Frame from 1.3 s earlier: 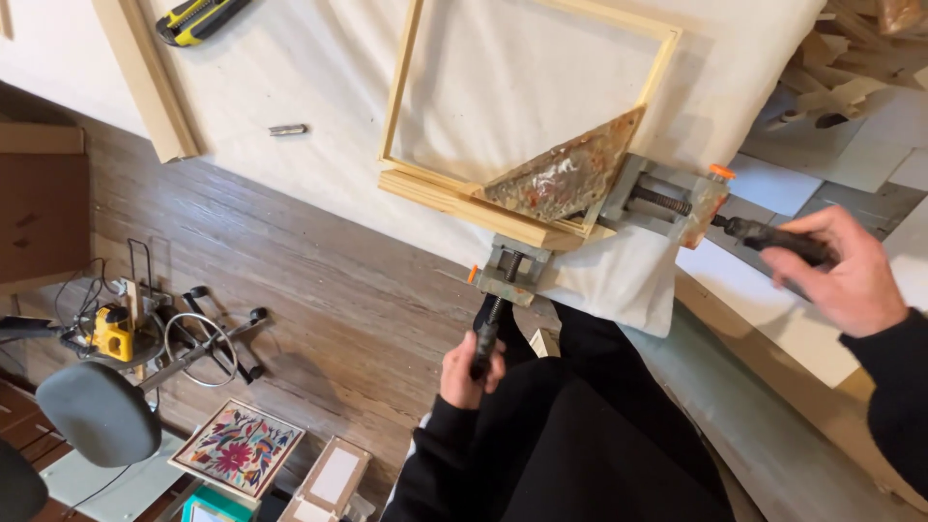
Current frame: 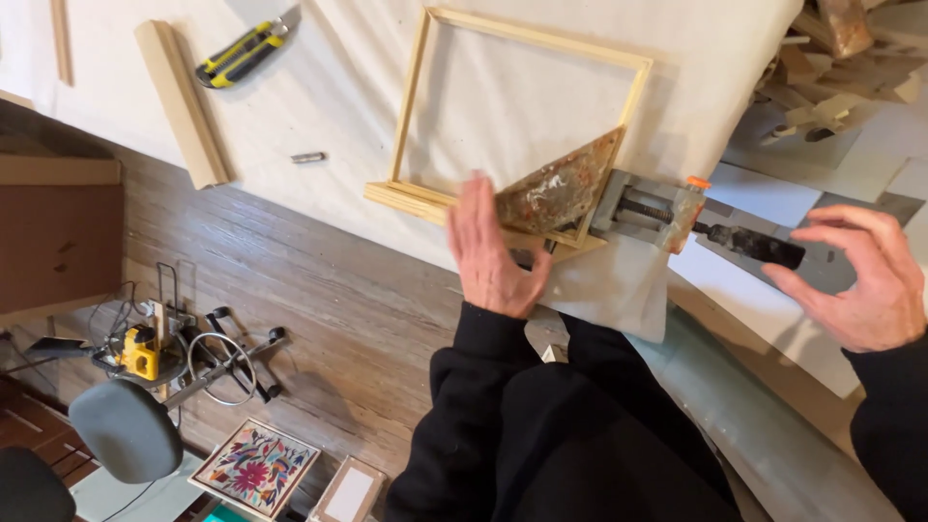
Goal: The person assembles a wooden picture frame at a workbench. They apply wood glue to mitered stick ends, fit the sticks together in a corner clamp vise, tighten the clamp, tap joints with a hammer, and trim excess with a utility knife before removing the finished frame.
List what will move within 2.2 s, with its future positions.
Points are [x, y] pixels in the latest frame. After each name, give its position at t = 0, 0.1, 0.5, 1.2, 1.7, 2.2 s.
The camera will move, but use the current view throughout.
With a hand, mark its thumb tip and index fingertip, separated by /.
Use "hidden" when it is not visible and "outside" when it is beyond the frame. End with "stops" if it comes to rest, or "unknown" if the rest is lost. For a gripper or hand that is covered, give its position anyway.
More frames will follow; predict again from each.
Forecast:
light wooden picture frame: [516, 128] [516, 128] [516, 128] [483, 58] [490, 64] [467, 95]
stained triangular plate: [563, 188] [567, 190] [510, 132] [491, 113] stops
left hand: [538, 246]/[479, 180] [555, 243]/[495, 167] [504, 194]/[431, 111] [315, 100]/[310, 69] outside [606, 19]/outside
right hand: [772, 264]/[808, 240] [767, 257]/[799, 233] [699, 122]/[719, 85] outside [372, 236]/[401, 195] [315, 177]/[359, 150]

